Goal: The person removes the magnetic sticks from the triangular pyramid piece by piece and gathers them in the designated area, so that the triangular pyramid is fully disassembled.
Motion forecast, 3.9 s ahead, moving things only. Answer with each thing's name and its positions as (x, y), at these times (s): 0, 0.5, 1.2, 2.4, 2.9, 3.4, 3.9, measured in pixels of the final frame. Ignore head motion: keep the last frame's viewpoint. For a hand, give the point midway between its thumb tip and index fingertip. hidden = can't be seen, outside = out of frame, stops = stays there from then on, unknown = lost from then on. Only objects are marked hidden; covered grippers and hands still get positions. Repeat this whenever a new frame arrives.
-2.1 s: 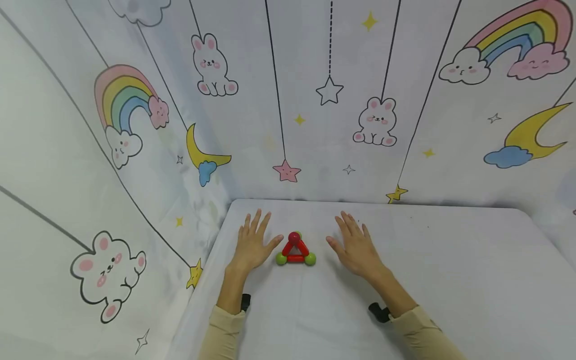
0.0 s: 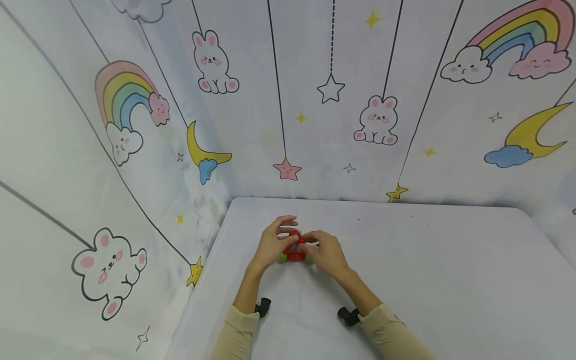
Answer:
red and green magnetic pyramid: (296, 249) (295, 249) (297, 246) (299, 239) (300, 237) stops
red magnetic ball: (294, 235) (293, 234) (295, 231) (284, 223) (277, 224) (273, 229) (272, 230)
green magnetic ball: (282, 257) (282, 257) (285, 256) (287, 250) (292, 249) stops
left hand: (298, 228) (299, 230) (299, 227) (284, 219) (277, 220) (272, 223) (268, 225)
right hand: (303, 244) (300, 242) (303, 238) (322, 227) (330, 226) (337, 228) (338, 238)

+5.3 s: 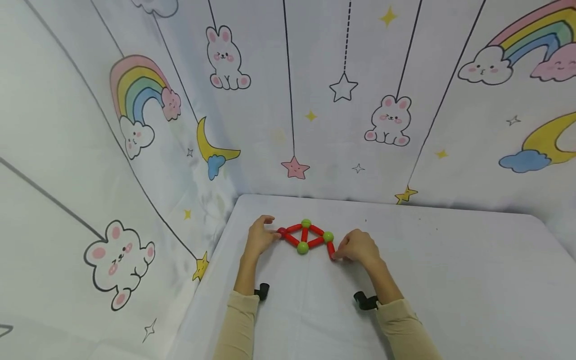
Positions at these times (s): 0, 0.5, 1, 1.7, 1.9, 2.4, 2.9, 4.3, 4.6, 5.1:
red and green magnetic pyramid: (311, 236) (310, 237) (299, 240) (329, 240) (331, 239) (331, 240) (332, 241) (315, 247) stops
red magnetic ball: (282, 233) (282, 233) (281, 233) (286, 235) (289, 235) (290, 237) (288, 237) (273, 220) (272, 217) (273, 214)
red magnetic stick: (292, 240) (291, 240) (291, 240) hidden hidden hidden hidden hidden (304, 248) (303, 247)
red magnetic stick: (293, 228) (293, 229) (291, 229) (294, 233) (296, 234) (297, 234) (296, 235) (301, 235) stops
green magnetic ball: (302, 248) (303, 248) (303, 248) hidden hidden hidden hidden (314, 256) stops
left hand: (278, 227) (281, 225) (283, 227) (288, 229) (290, 230) (291, 230) (289, 229) (272, 213) (271, 210) (272, 207)
right hand: (339, 255) (314, 233) (297, 228) (293, 230) (294, 233) (293, 235) (294, 234) (296, 234) (298, 233) (301, 231)

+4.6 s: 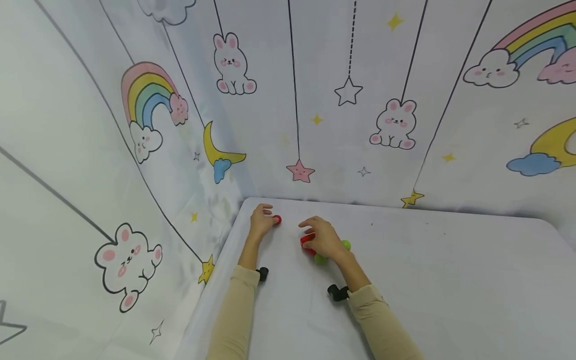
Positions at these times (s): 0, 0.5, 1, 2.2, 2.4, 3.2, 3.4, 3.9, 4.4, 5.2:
red magnetic stick: (309, 251) (308, 250) (308, 250) (309, 251) (310, 251) (308, 251) (308, 251) (307, 253) (306, 253) (294, 246)
left hand: (276, 213) (277, 210) (277, 210) (300, 232) (303, 239) (305, 240) (305, 240) (304, 241) (302, 241) (289, 236)
right hand: (303, 236) (307, 234) (309, 238) (313, 248) stops

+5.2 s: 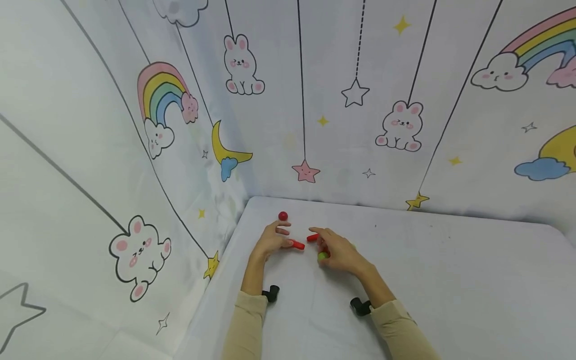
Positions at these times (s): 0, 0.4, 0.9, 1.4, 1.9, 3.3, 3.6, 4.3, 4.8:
red magnetic stick: (298, 245) (300, 243) (287, 236) (284, 230) (280, 227) stops
left hand: (293, 235) (294, 235) (282, 230) (277, 222) (275, 220) (274, 213) (284, 209) (314, 235) (312, 233)
right hand: (316, 247) (316, 247) (316, 247) (316, 248) (316, 247) (331, 226) (329, 226) stops

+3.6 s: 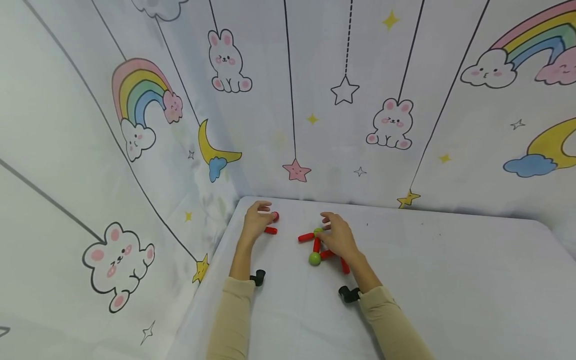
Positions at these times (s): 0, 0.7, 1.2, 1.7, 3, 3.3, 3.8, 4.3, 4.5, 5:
red magnetic stick: (306, 237) (307, 240) (306, 239) (305, 239) (282, 235) (278, 235) (270, 235) stops
left hand: (275, 210) (306, 235) (303, 233) (301, 233) (278, 229) (272, 227) (265, 227) stops

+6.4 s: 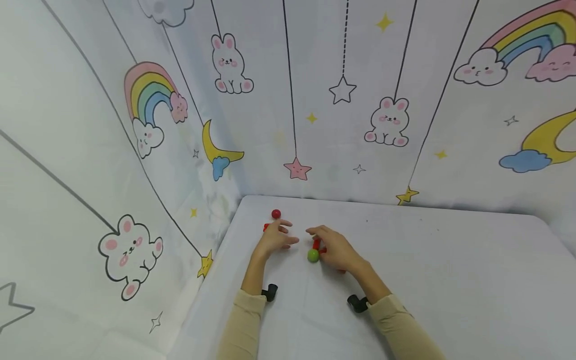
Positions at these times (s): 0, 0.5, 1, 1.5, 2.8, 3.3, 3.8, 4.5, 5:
green magnetic ball: (313, 255) (308, 251) (308, 249) (306, 249) (301, 241) (297, 229) (294, 223) (293, 219) (293, 217)
left hand: (296, 233) (311, 241) (312, 242) (312, 242) (303, 233) (299, 223) (296, 217) (293, 214) (292, 212)

